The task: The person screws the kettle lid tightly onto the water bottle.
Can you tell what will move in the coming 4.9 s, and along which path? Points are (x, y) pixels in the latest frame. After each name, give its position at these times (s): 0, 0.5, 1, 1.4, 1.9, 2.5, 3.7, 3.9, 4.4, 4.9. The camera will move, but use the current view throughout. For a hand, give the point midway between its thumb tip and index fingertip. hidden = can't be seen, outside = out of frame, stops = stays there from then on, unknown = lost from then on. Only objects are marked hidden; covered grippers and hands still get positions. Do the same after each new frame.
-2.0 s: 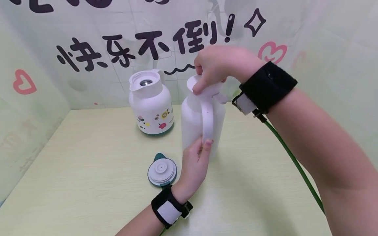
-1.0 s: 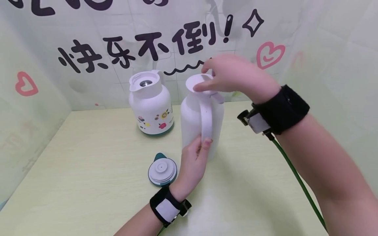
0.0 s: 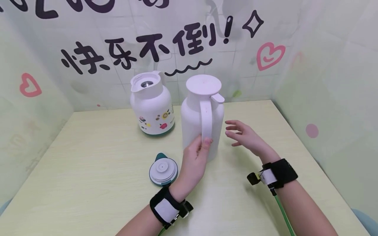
tall white thermos jug: (202, 121) (202, 121) (202, 122) (207, 122) (221, 111) (241, 91) (252, 86) (253, 86) (250, 88) (250, 89)
white thermos lid with lever: (204, 85) (204, 85) (204, 85) (212, 86) (227, 74) (250, 49) (262, 50) (263, 51) (261, 55) (262, 55)
left hand: (206, 140) (206, 139) (207, 139) (211, 139) (228, 131) (251, 105) (262, 95) stops
right hand: (220, 127) (213, 134) (211, 135) (214, 135) (228, 126) (245, 106) (256, 98) (257, 98) (254, 101) (254, 101)

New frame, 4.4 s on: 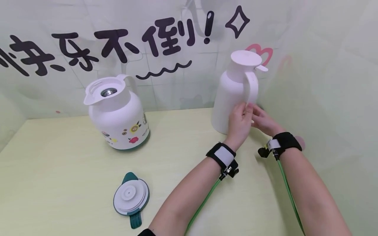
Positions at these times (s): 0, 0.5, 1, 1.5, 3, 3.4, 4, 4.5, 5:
left hand: (246, 109) (247, 108) (246, 105) (238, 114) (104, 135) (86, 130) (88, 123) (97, 120) (98, 120)
right hand: (239, 107) (239, 107) (238, 111) (239, 118) (183, 143) (166, 135) (144, 116) (132, 114) (132, 115)

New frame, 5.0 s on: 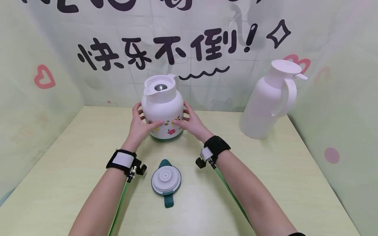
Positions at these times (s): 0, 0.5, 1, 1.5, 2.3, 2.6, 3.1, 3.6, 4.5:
short white kettle with fruit pattern: (162, 109) (168, 111) (182, 114) (202, 131) (218, 151) stops
left hand: (147, 111) (151, 113) (164, 116) (182, 132) (196, 151) (197, 151) (197, 149) (196, 164) (211, 181)
right hand: (174, 110) (178, 114) (193, 120) (213, 139) (227, 162) (228, 162) (232, 159) (256, 126) (242, 122)

